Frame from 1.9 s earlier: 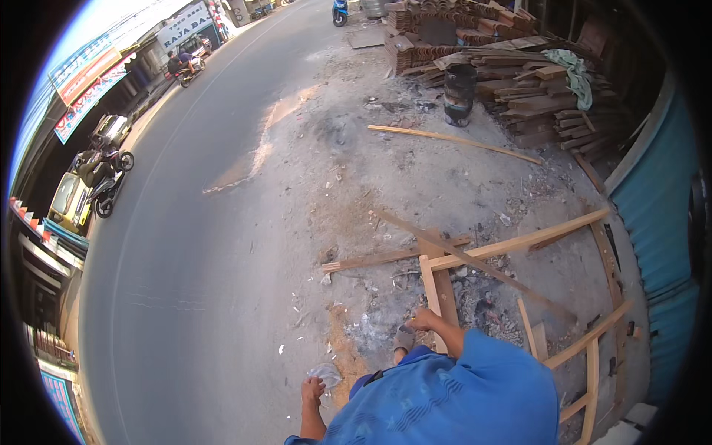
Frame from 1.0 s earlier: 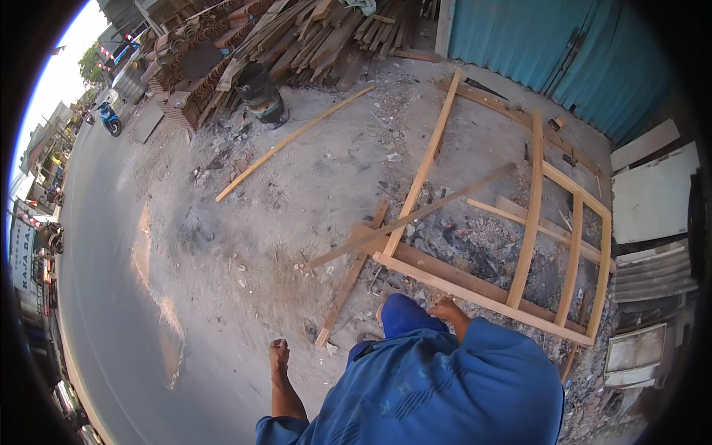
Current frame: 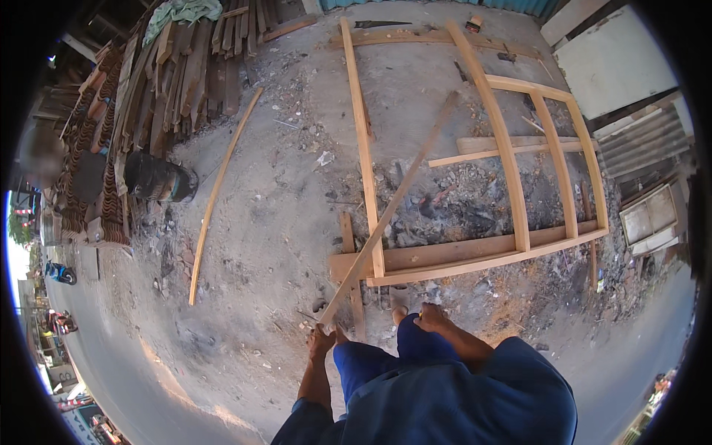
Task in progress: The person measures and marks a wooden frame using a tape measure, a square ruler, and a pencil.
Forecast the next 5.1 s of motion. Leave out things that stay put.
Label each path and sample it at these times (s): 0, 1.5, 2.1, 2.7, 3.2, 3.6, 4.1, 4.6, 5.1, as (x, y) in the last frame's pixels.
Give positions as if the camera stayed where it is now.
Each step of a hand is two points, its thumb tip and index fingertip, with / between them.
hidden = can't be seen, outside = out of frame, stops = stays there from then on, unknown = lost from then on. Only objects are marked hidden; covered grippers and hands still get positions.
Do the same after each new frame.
long brown wooden slat: (395, 204) (428, 173) (463, 189) (460, 198) (446, 191) (428, 198) (422, 198) (422, 193) (437, 187)
yellow and black tape measure: hidden hidden hidden (410, 345) (373, 297) (373, 268) (384, 267) (357, 283) (350, 277)
dark pencil: hidden hidden hidden hidden hidden (378, 280) (392, 272) (359, 291) (375, 252)
left hand: (334, 332)/(319, 324) (330, 297)/(323, 290) (363, 258)/(356, 248) (367, 261)/(361, 248) (358, 244)/(352, 234) (350, 235)/(345, 222) (332, 252)/(332, 236) (332, 237)/(338, 235) (338, 237)/(337, 226)
right hand: (414, 324)/(420, 311) (403, 351)/(409, 341) (407, 353)/(414, 343) (407, 349)/(414, 340) (372, 303)/(373, 292) (373, 274)/(374, 262) (385, 271)/(390, 258) (357, 285)/(362, 275) (341, 273)/(343, 265)

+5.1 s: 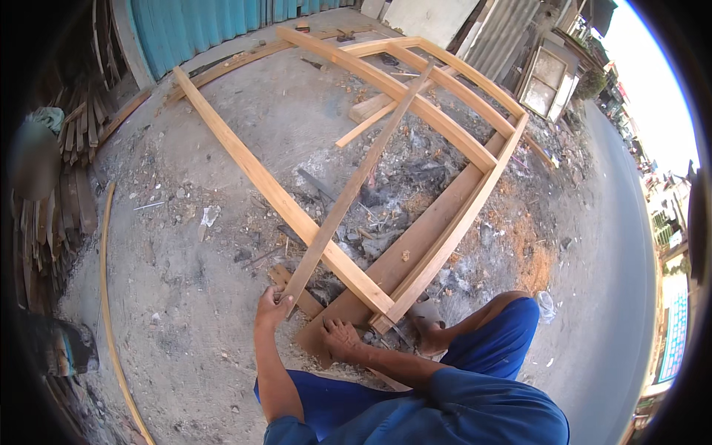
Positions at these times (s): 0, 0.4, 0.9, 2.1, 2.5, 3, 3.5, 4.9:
long brown wooden slat: (370, 159) (367, 160) (355, 173) (404, 151) (408, 148) (396, 147) (406, 144) (406, 144)
yellow and black tape measure: (355, 336) (341, 338) (341, 338) (341, 338) (341, 338) (341, 338) (340, 337) (428, 225)
dark pencil: (363, 272) (346, 227) (331, 184) hidden hidden hidden (319, 313) hidden
left hand: (292, 299)/(280, 287) (298, 307)/(271, 287) (268, 301)/(267, 308) (302, 242)/(298, 245) (298, 242)/(293, 246) (291, 242)/(283, 241) (299, 249)/(285, 239) (367, 279)/(361, 278)
right hand: (331, 345)/(325, 334) (338, 301)/(330, 300) (345, 203)/(333, 195) (385, 177)/(379, 168) (383, 174)/(380, 168) (373, 170)/(370, 165) (350, 330)/(341, 324) (427, 236)/(422, 215)

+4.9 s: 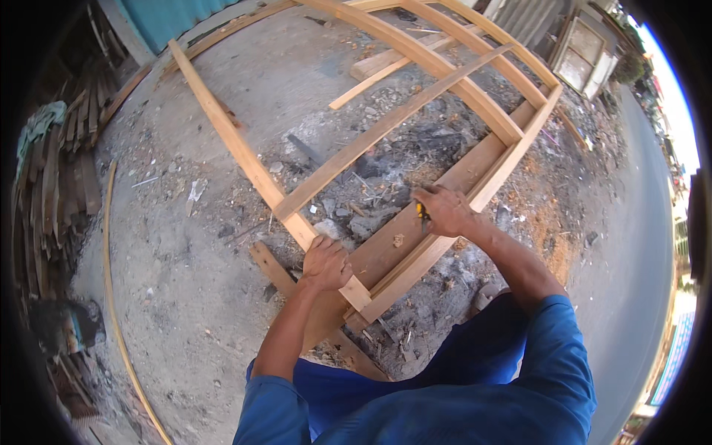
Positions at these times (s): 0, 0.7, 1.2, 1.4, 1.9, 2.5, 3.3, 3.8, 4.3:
yellow and black tape measure: (422, 209) (443, 204) (435, 207) (435, 206) (437, 201) (463, 183) (442, 216) (470, 179) (506, 161)
dark pencil: hidden (448, 208) (445, 207) (444, 207) (441, 206) (471, 178) (449, 212) (477, 180) (506, 161)
left hand: (348, 265)/(341, 263) (429, 248)/(414, 249) (418, 249)/(401, 246) (418, 248)/(402, 245) (419, 251)/(409, 247) (432, 257)/(417, 240) (426, 233)/(412, 222) (401, 231)/(397, 227) (331, 298)/(331, 295)
right hand: (421, 221)/(418, 195) (437, 212)/(433, 197) (430, 215)/(426, 199) (429, 213)/(426, 198) (432, 207)/(430, 193) (458, 195)/(449, 178) (443, 227)/(425, 203) (472, 189)/(455, 170) (506, 168)/(494, 158)

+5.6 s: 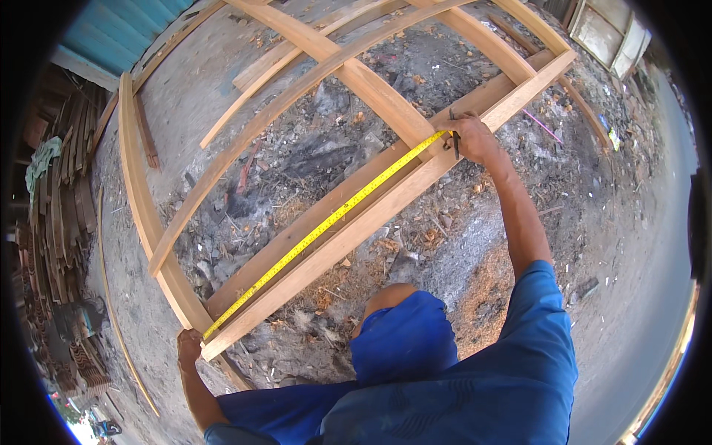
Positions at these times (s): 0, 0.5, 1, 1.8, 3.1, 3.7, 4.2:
yellow and black tape measure: (451, 135) (453, 141) (454, 141) (428, 114) (426, 111) (431, 107) (348, 185)
dark pencil: (456, 142) (461, 147) (462, 147) (433, 122) (430, 123) (445, 121) (366, 193)
left hand: (198, 338)/(197, 336) (197, 344)/(198, 341) (197, 343)/(198, 342) (180, 317)/(181, 314) (178, 321)/(180, 316) (183, 308)/(186, 306) (212, 293)/(210, 287)
right hand: (452, 139)/(441, 127) (465, 140)/(447, 132) (464, 139)/(445, 133) (432, 116)/(420, 108) (433, 114)/(415, 106) (443, 111)/(431, 103) (362, 186)/(344, 177)

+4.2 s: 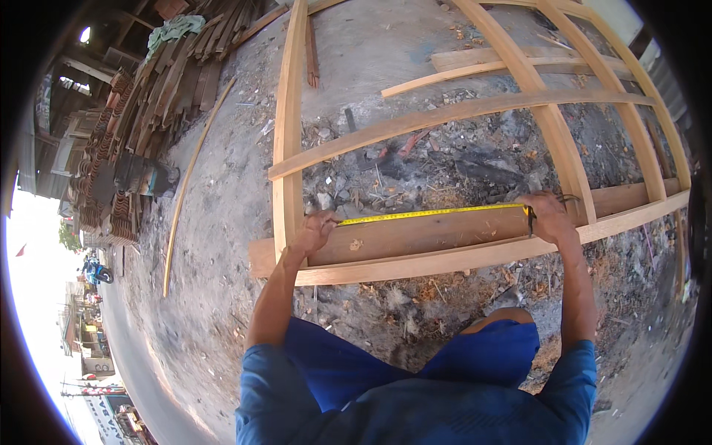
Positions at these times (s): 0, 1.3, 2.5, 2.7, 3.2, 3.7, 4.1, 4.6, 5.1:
yellow and black tape measure: (528, 209) hidden (467, 230) stops
metal square ruler: (350, 122) (385, 122) (330, 239) (326, 242) (323, 241) (324, 241) (320, 240) (329, 233) (329, 231)
dark pencil: (531, 224) hidden (334, 260) (330, 261) (329, 260) (332, 261) (330, 261) (338, 250) (396, 239)
left hand: (334, 226)/(335, 219) (306, 210)/(293, 214) (289, 209)/(290, 220) (286, 208)/(290, 218) (284, 208)/(289, 219) (286, 208)/(289, 219) (287, 209)/(289, 219) (287, 209)/(289, 218) (301, 210)/(283, 209)
right hand: (530, 216)/(521, 200) (384, 148)/(386, 140) (333, 267)/(333, 259) (330, 267)/(332, 262) (329, 267)/(329, 261) (331, 267)/(333, 263) (329, 266)/(331, 263) (342, 254)/(348, 253) (466, 234)/(476, 199)

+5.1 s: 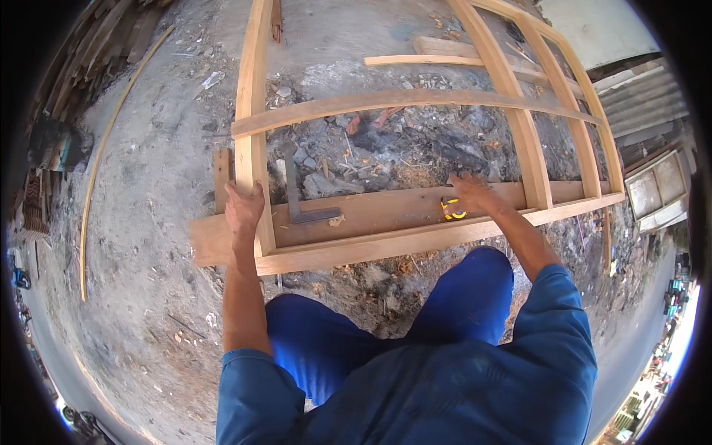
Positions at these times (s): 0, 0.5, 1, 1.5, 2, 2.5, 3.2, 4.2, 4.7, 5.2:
yellow and black tape measure: (453, 208) (449, 183) (418, 218) (515, 211) (551, 204) (571, 206) (574, 208) (560, 204) (447, 203) (440, 226)
dark pencil: (378, 215) (463, 201) (422, 210) hidden hidden hidden hidden hidden hidden hidden
left hand: (259, 182)/(233, 182) (344, 186)/(336, 180) (406, 212)/(402, 204) (255, 250)/(257, 247) (238, 251)/(240, 250) (232, 247)/(235, 248) (233, 247)/(235, 247) (275, 214)/(276, 212) (262, 238)/(239, 219) (260, 245)/(255, 238)
right hand: (445, 210)/(451, 177) (448, 187)/(438, 175) (417, 230)/(410, 206) (503, 219)/(503, 191) (539, 214)/(540, 194) (558, 211)/(558, 193) (561, 214)/(562, 195) (542, 214)/(541, 194) (442, 213)/(440, 192) (288, 223)/(285, 195)

